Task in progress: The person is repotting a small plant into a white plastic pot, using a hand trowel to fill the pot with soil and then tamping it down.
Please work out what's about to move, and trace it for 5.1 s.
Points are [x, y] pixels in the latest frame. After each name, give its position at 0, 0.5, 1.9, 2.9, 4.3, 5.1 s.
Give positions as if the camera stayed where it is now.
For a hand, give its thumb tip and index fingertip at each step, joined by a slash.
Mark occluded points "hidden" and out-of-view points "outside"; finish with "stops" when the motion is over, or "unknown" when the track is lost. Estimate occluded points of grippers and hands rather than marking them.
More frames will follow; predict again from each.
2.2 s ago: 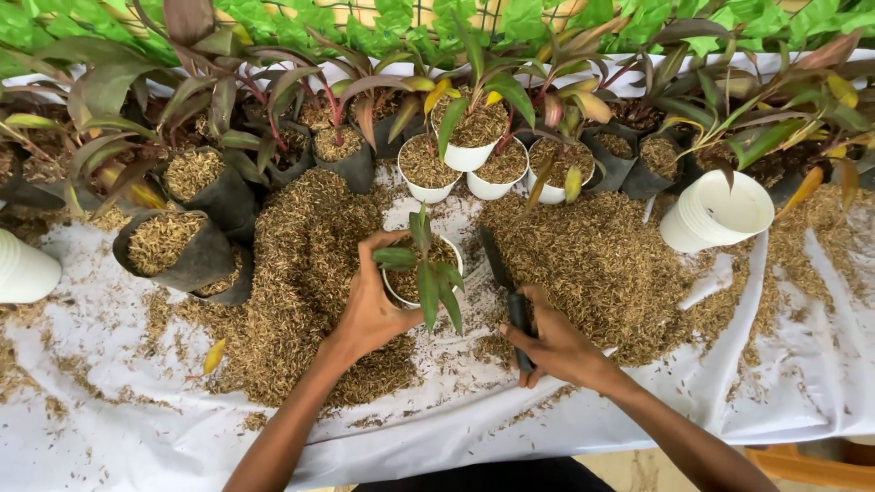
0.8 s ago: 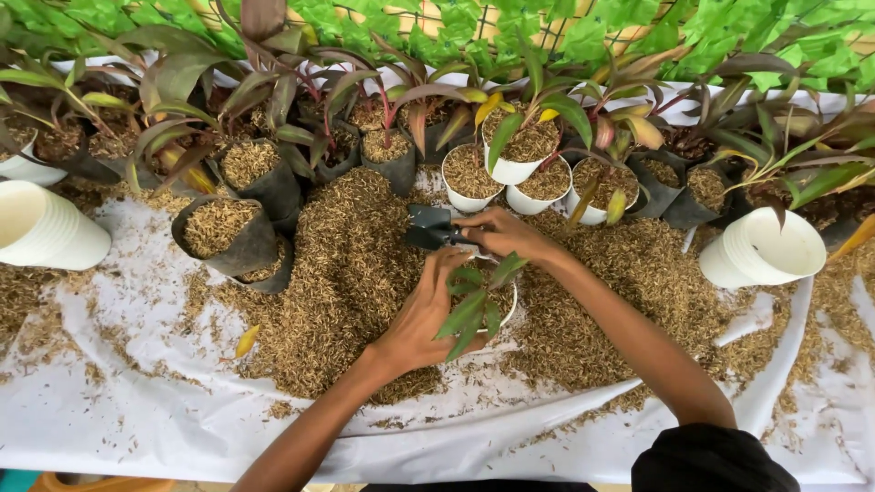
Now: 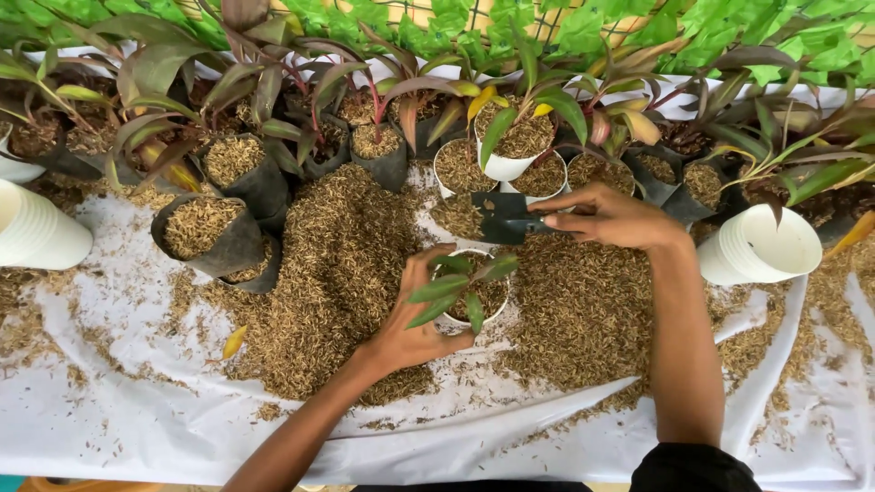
white plastic pot with small green plant: [470, 287] [469, 286] [459, 287] [456, 283] [461, 277] [461, 272]
black hand trowel: [520, 219] [542, 227] [543, 252] [544, 259] [546, 241] [539, 236]
left hand: [475, 331]/[472, 284] [478, 331]/[449, 250] [471, 326]/[435, 242] [468, 319]/[433, 243] [469, 311]/[428, 236] [473, 305]/[428, 232]
right hand: [552, 224]/[530, 208] [579, 247]/[549, 212] [581, 251]/[549, 236] [586, 257]/[557, 243] [580, 248]/[552, 230] [572, 246]/[548, 229]

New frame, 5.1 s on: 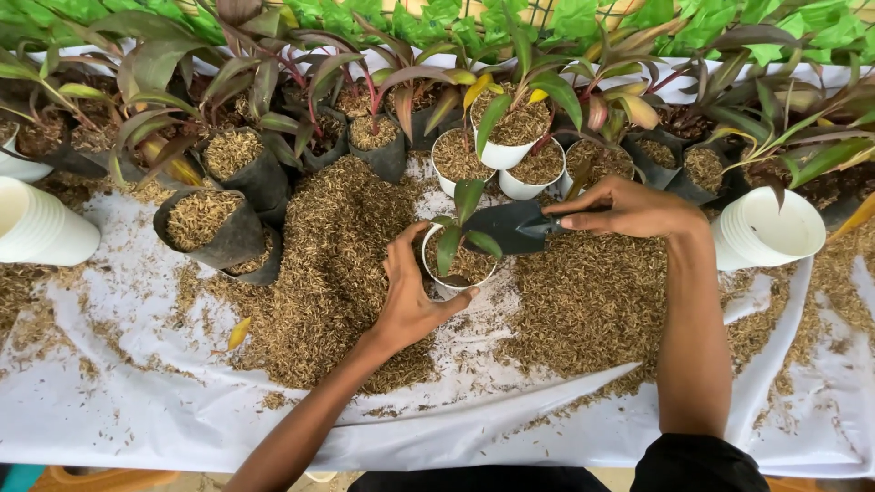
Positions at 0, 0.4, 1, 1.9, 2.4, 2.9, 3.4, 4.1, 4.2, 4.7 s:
white plastic pot with small green plant: [459, 258] [459, 253] [464, 250] [462, 269] [463, 270] [460, 272] [461, 275] [468, 285] stops
black hand trowel: [537, 223] [539, 210] [544, 219] [539, 219] [541, 220] [542, 207] [509, 213] [508, 232] [507, 232] [505, 243]
left hand: [472, 291]/[426, 220] [466, 288]/[427, 219] [475, 285]/[437, 207] [462, 308]/[441, 212] [449, 291]/[438, 211] [440, 254]/[435, 224] [447, 252]/[464, 238] [467, 270]/[480, 249] [471, 273]/[485, 250] [456, 244]/[470, 247]
right hand: [571, 231]/[547, 215] [587, 222]/[563, 203] [576, 234]/[552, 219] [567, 228]/[543, 211] [569, 231]/[546, 213] [570, 197]/[563, 189] [524, 156]/[534, 198] [491, 183]/[501, 229] [487, 185]/[504, 232] [483, 218]/[505, 247]

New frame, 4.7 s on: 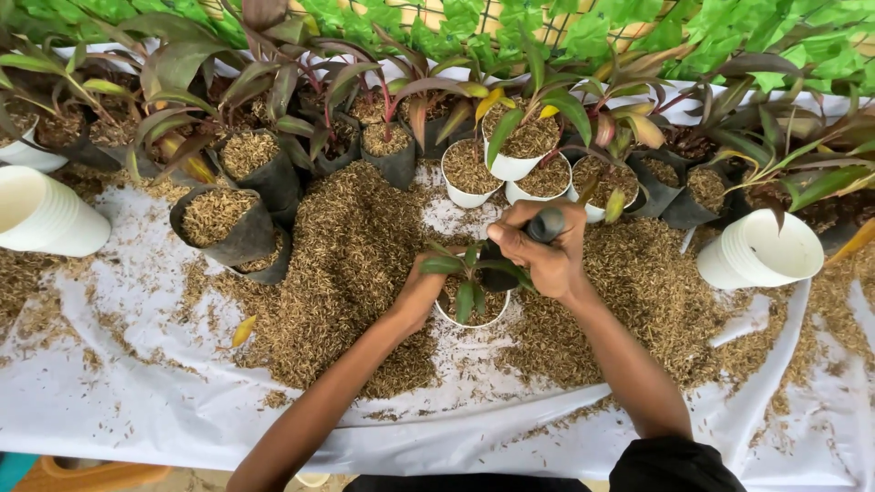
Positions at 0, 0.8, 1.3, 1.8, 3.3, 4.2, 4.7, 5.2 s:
left hand: [463, 252]/[476, 255] [469, 272]/[485, 263] [459, 251]/[466, 241] [466, 256]/[484, 255] [470, 266]/[486, 259] [472, 281]/[487, 275] [474, 285]/[487, 274] [468, 278]/[484, 273]
right hand: [494, 227]/[514, 256] [486, 219]/[510, 260] [499, 222]/[522, 254] [486, 240]/[501, 269] [496, 247]/[511, 273] [487, 230]/[505, 263] [483, 223]/[502, 252] [489, 211]/[505, 246]

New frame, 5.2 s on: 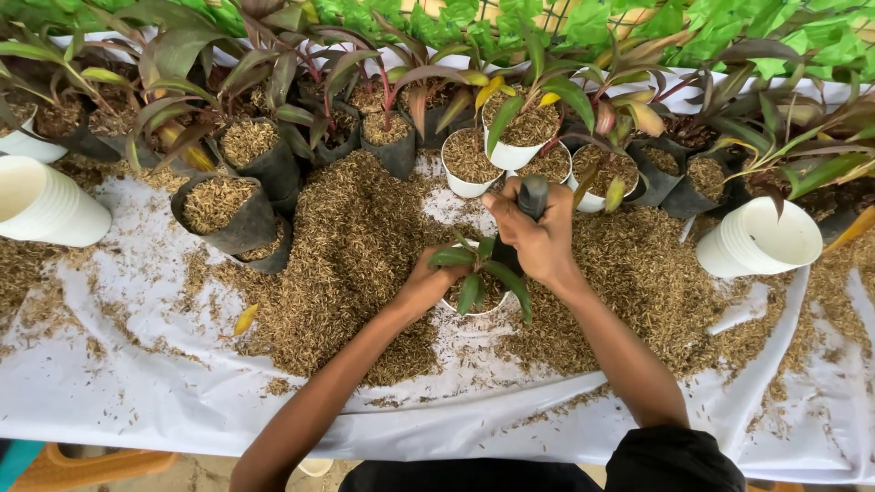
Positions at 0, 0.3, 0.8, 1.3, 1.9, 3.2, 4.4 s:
black hand trowel: [514, 235] [513, 243] [512, 237] [512, 233] [525, 238] [509, 249] [536, 247]
right hand: [488, 195]/[505, 230] [494, 210]/[508, 244] [492, 201]/[508, 234] [495, 200]/[517, 233] [512, 211]/[535, 249] [489, 216]/[503, 248] [516, 205]/[536, 244]

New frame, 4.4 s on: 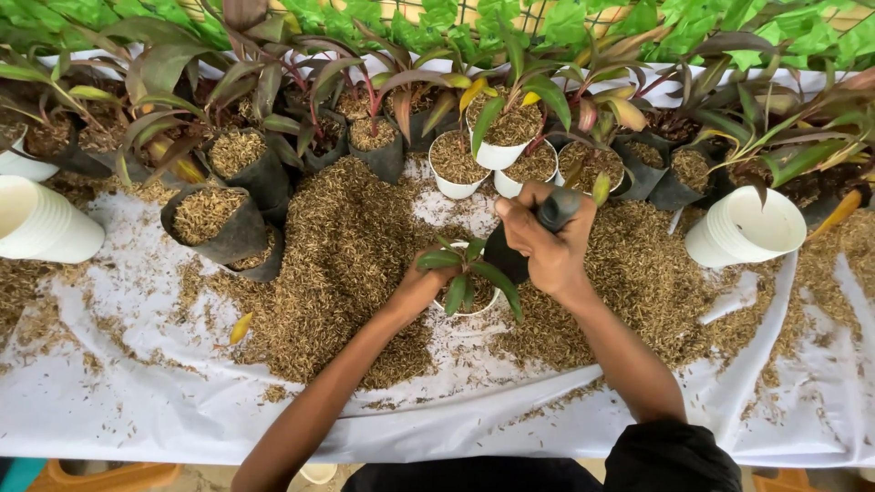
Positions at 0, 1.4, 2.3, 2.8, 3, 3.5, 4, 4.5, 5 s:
white plastic pot with small green plant: [465, 282] [463, 281] [396, 224] [365, 204] [348, 208] [413, 271] [449, 268] [456, 279] [457, 284]
black hand trowel: [520, 243] [542, 213] [530, 289] [442, 300] [443, 286] [537, 222] [528, 239] [517, 257] [531, 258]
left hand: [460, 266]/[473, 254] [440, 267]/[446, 240] [424, 255]/[374, 188] [400, 223]/[326, 170] [377, 229]/[295, 181] [438, 315]/[382, 231] [464, 306]/[416, 226] [467, 319]/[437, 236] [464, 322]/[437, 233]
right hand: [498, 203]/[520, 240] [563, 181]/[557, 203] [576, 293]/[560, 281] [472, 290]/[462, 287] [473, 279]/[462, 271] [573, 226]/[571, 209] [564, 252]/[555, 246] [572, 286]/[559, 283] [588, 279]/[573, 263]

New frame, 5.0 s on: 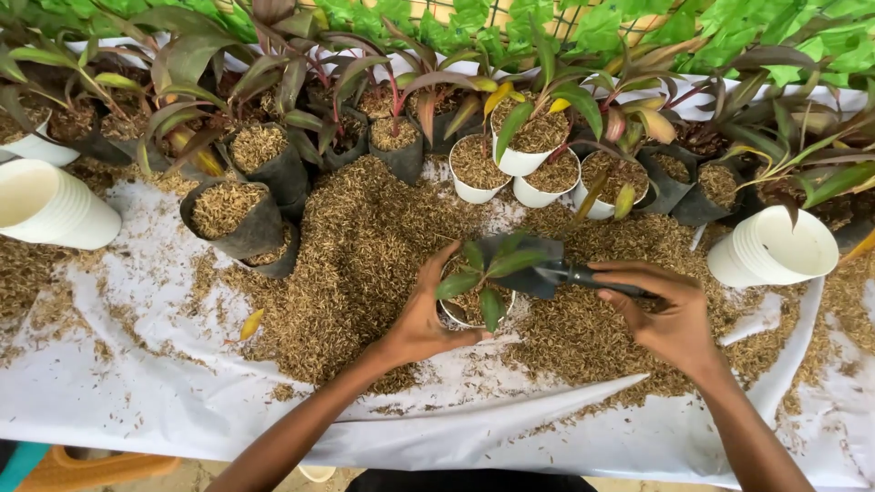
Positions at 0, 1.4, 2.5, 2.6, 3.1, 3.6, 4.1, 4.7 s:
black hand trowel: [552, 271] [545, 238] [524, 243] [534, 234] [523, 237] [531, 253] [531, 275] [546, 299]
left hand: [481, 333]/[457, 241] [474, 266]/[493, 248] [457, 263]/[475, 248] [461, 268]/[482, 245] [468, 279]/[490, 256] [474, 271]/[487, 260] [476, 269]/[486, 256] [477, 300]/[490, 260]
right hand: [611, 295]/[596, 279] [580, 174]/[583, 187] [542, 174]/[543, 187] [571, 170]/[573, 182] [523, 174]/[527, 184] [523, 189]/[527, 207] [538, 223]/[541, 242] [570, 260]/[563, 271]

